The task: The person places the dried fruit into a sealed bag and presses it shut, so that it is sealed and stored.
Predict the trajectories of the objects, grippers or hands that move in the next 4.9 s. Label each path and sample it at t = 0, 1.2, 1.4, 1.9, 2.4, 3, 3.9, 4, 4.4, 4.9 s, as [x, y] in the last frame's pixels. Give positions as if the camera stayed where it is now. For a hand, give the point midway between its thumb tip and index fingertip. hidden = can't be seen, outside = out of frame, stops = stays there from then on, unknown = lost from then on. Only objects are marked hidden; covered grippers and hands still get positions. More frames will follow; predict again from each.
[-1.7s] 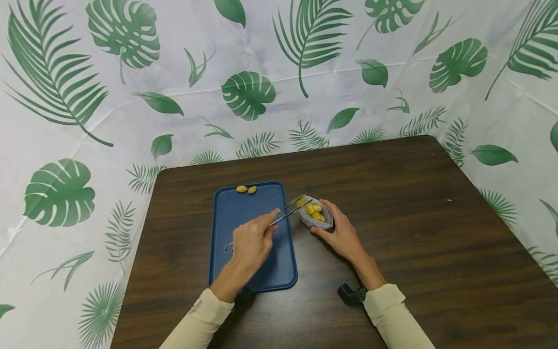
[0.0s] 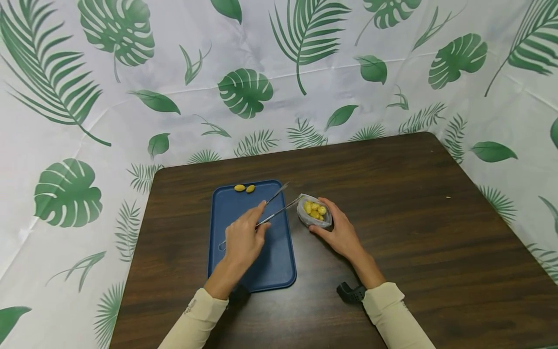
metal tongs: [258, 218] [238, 213] [237, 212] [231, 211] [229, 210] stops
left hand: [271, 212] [250, 205] [248, 205] [242, 205] [239, 203] [238, 203] [237, 204] [237, 203] [237, 200] [240, 200]

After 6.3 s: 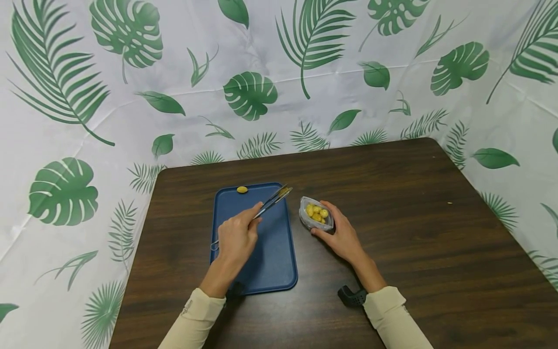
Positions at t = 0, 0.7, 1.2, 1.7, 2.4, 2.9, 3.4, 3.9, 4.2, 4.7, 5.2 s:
metal tongs: [251, 217] [262, 218] [272, 220] [264, 216] [244, 213] [237, 212] [233, 212] [227, 212] [226, 211] stops
yellow dried fruit piece: [284, 192] [296, 196] [306, 200] stops
left hand: [265, 210] [276, 213] [284, 214] [278, 211] [255, 205] [248, 205] [243, 204] [238, 203] [237, 202] [234, 201] [232, 204]

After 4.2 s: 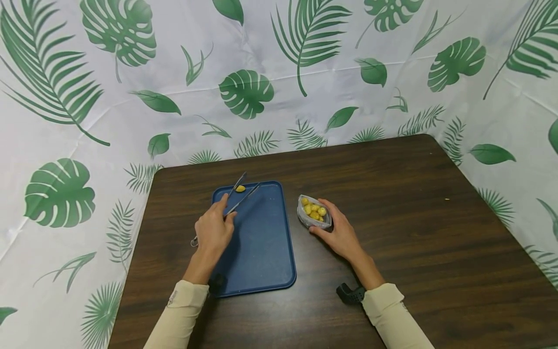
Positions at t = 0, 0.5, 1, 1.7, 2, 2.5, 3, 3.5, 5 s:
metal tongs: [223, 210] [220, 209] [219, 211] [215, 215] [212, 216] [214, 216] [216, 214] [219, 213] [234, 213]
yellow dried fruit piece: [240, 189] [240, 189] [240, 189] [241, 189] [238, 192] [241, 187] [245, 184] [249, 183] [266, 185]
left hand: [234, 202] [231, 201] [229, 204] [227, 207] [225, 207] [227, 207] [229, 204] [232, 203] [247, 206]

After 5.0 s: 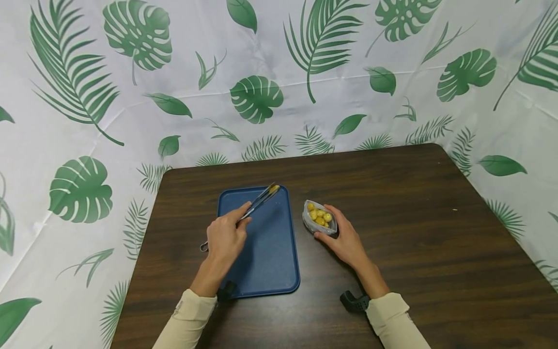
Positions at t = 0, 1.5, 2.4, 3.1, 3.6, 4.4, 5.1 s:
metal tongs: [241, 216] [253, 220] [265, 222] [272, 224] [277, 226] [284, 224] [276, 223]
yellow dried fruit piece: [274, 189] [288, 196] [302, 201] [308, 204] [314, 205] [318, 207] [320, 213]
left hand: [253, 209] [267, 214] [278, 219] [286, 220] [291, 221] [297, 220] [288, 218]

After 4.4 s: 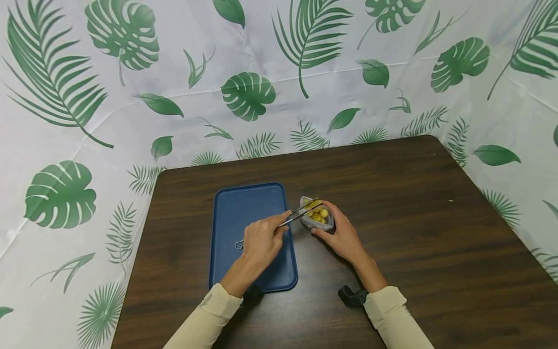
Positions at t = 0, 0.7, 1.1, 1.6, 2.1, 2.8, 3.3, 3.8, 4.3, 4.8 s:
metal tongs: [279, 222] [271, 222] [264, 222] [256, 223] [244, 226] [230, 230] [217, 232] [208, 234] [199, 238] [193, 240]
left hand: [292, 218] [283, 216] [278, 216] [269, 218] [259, 218] [240, 217] [229, 217] [218, 217] [209, 221] [200, 224]

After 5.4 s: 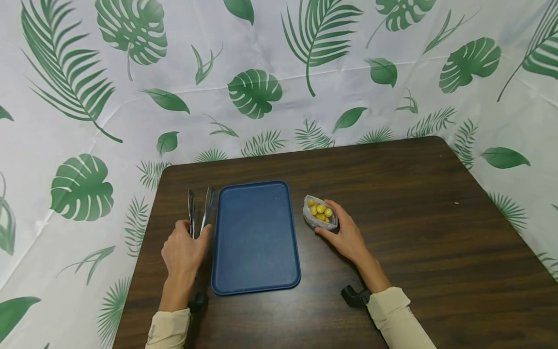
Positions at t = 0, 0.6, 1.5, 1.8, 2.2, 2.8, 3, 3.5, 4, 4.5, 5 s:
clear zip bag of dried fruit: [320, 213] [320, 213] [320, 213] [320, 213] [320, 213] [324, 221] [326, 224] [329, 211] stops
left hand: [200, 225] [198, 227] [196, 237] [213, 215] [295, 206] [315, 216] [319, 217] [317, 198] [316, 189] [315, 180] [314, 176]
right hand: [323, 215] [323, 215] [326, 214] [333, 217] [335, 221] [337, 222] [343, 218] [356, 199] [344, 214] [345, 220] [343, 225]

